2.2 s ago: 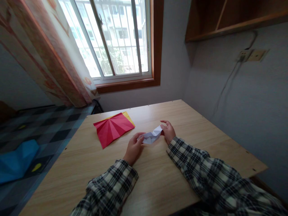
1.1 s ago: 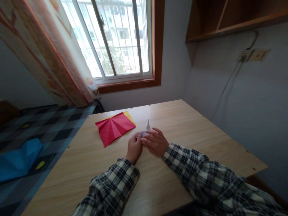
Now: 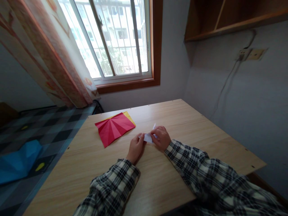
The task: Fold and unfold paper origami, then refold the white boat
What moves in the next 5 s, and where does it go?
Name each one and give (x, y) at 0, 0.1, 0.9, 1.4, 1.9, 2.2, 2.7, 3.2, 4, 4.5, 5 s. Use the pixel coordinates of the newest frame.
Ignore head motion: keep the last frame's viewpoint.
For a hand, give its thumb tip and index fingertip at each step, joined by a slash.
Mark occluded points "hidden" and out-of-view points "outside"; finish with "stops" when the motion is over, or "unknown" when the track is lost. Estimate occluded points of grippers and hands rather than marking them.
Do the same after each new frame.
white origami paper: (148, 137) (150, 139) (156, 136) (147, 138) (149, 139) (150, 141) (148, 142) (152, 146) (149, 136) (150, 138) (150, 135)
left hand: (145, 134)/(148, 139) (146, 134)/(149, 136) (156, 147)/(157, 144) (146, 136)/(147, 134) (145, 135)/(145, 136) (143, 134)/(142, 137) (140, 132)/(140, 129) (140, 131)/(144, 133) (134, 131)/(134, 129) (135, 130)/(135, 130) (139, 133)/(140, 131)
right hand: (151, 135)/(151, 136) (153, 132)/(152, 133) (160, 125)/(160, 125) (151, 134)/(151, 125) (151, 133)/(150, 126) (152, 132)/(151, 125) (154, 133)/(152, 126) (156, 137)/(150, 127) (158, 129)/(157, 121) (156, 134)/(152, 127) (160, 131)/(155, 125)

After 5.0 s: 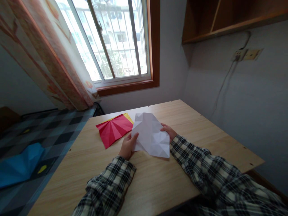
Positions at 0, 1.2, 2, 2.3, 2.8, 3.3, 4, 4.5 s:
white origami paper: (150, 136) (149, 141) (149, 136) (148, 135) (148, 132) (129, 124) (113, 127) (111, 128)
left hand: (139, 133)/(140, 132) (136, 133)/(137, 135) (132, 133)/(131, 139) (131, 132)/(132, 138) (132, 132)/(132, 138) (113, 129)/(115, 135) (112, 133)/(105, 125) (121, 136)/(117, 132)
right hand: (159, 131)/(154, 125) (160, 130)/(157, 126) (163, 121)/(161, 121) (156, 132)/(155, 129) (159, 125)/(158, 127) (166, 120)/(166, 124) stops

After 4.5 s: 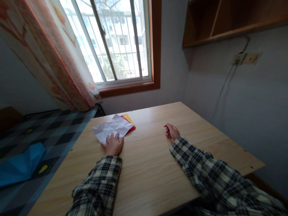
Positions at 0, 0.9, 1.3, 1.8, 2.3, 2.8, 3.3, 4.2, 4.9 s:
white origami paper: (112, 129) (112, 131) (112, 131) (112, 131) (112, 131) (112, 131) (112, 131) (110, 130) (140, 127)
left hand: (122, 137)/(118, 133) (145, 145)/(144, 137) (145, 145)/(144, 137) (145, 145)/(144, 138) (144, 145)/(144, 138) (144, 145)/(144, 138) (137, 139)/(137, 134) (129, 138)/(124, 131) (145, 145)/(147, 132)
right hand: (166, 123)/(166, 127) (154, 140)/(154, 134) (154, 140)/(154, 134) (155, 140)/(154, 133) (154, 140)/(154, 134) (155, 140)/(154, 133) (155, 140)/(154, 134) (154, 140)/(154, 133) (156, 134)/(154, 134)

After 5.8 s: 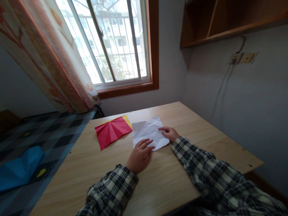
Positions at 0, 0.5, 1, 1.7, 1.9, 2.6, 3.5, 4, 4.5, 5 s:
white origami paper: (150, 133) (150, 134) (149, 134) (148, 137) (149, 141) (149, 143) (145, 138) (145, 137) (147, 132) (146, 131)
left hand: (150, 151)/(155, 148) (134, 136)/(130, 130) (135, 137)/(136, 134) (133, 136)/(134, 135) (133, 136)/(134, 135) (137, 139)/(134, 134) (133, 137)/(130, 131) (134, 137)/(129, 130) (138, 139)/(138, 134) (138, 139)/(137, 134)
right hand: (162, 134)/(158, 129) (162, 131)/(162, 121) (161, 130)/(159, 127) (161, 132)/(159, 130) (161, 133)/(160, 132) (161, 132)/(159, 130) (159, 135)/(157, 137) (158, 133)/(158, 135) (160, 130)/(160, 133) (160, 130)/(159, 131)

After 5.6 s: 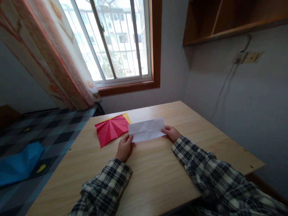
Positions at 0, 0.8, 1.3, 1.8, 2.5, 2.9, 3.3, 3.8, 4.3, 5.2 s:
white origami paper: (147, 130) (150, 133) (150, 134) (151, 137) (151, 136) (150, 137) (149, 140) (149, 139) (149, 139) (149, 142)
left hand: (135, 135)/(137, 134) (138, 137)/(139, 135) (137, 135)/(139, 134) (140, 139)/(141, 136) (141, 140)/(142, 139) (140, 139)/(141, 137) (139, 138)/(139, 138) stops
right hand: (160, 130)/(159, 132) (159, 134)/(159, 133) (160, 134)/(159, 132) (160, 135)/(159, 133) (161, 131)/(159, 131) (161, 133)/(159, 133) (160, 136)/(158, 135) (160, 131)/(159, 133) stops

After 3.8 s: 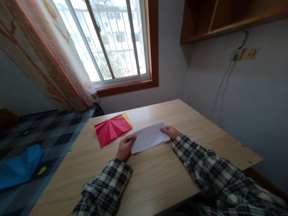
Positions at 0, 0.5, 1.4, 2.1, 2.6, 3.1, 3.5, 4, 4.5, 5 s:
white origami paper: (148, 138) (148, 138) (148, 141) (148, 142) (149, 139) (141, 136) (145, 144) (146, 140) (148, 144) (149, 148)
left hand: (138, 137)/(138, 138) (138, 137)/(138, 138) (138, 137)/(137, 139) (138, 138)/(137, 138) (136, 136)/(138, 136) (132, 133)/(135, 133) (136, 135)/(140, 136) (141, 140)/(143, 140) (143, 142)/(145, 144) (144, 145)/(146, 148)
right hand: (159, 130)/(158, 132) (160, 129)/(158, 131) (159, 131)/(159, 132) (159, 129)/(160, 134) (158, 131)/(158, 133) (154, 135)/(153, 137) (151, 141)/(154, 146) (151, 139)/(151, 143) (152, 138)/(152, 143) (153, 136)/(151, 141)

